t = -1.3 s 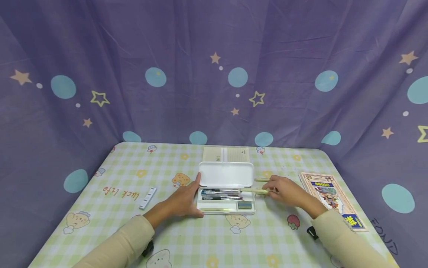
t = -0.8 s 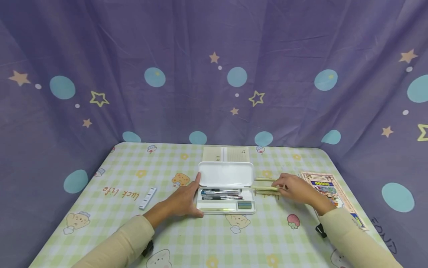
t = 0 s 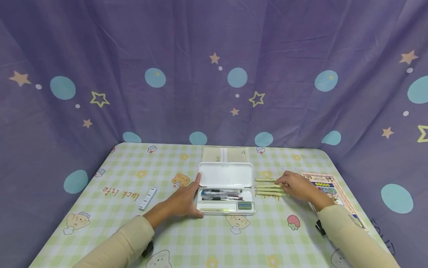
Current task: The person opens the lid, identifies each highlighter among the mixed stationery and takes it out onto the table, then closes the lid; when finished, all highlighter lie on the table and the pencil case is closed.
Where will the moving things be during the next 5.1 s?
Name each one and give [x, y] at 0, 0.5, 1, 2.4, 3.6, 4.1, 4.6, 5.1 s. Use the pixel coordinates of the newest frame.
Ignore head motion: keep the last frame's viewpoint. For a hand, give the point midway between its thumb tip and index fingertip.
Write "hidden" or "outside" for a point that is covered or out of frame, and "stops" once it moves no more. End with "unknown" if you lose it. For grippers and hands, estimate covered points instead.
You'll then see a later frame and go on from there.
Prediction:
right hand: [273, 185] [273, 185] [268, 186] [226, 204] [223, 207] stops

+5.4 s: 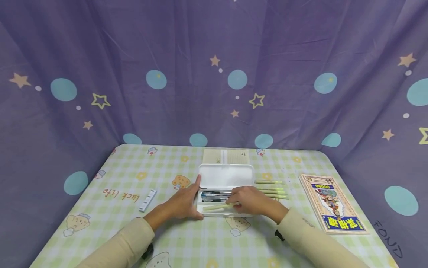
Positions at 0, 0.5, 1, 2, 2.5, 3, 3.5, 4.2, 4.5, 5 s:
pale yellow highlighter: [219, 207] [231, 200] [249, 191] [269, 185] [270, 184] [270, 184] [266, 185] [266, 185] [266, 185] hidden
right hand: [226, 206] [237, 199] [254, 192] [273, 186] [274, 185] [274, 184] [261, 178] [245, 167] stops

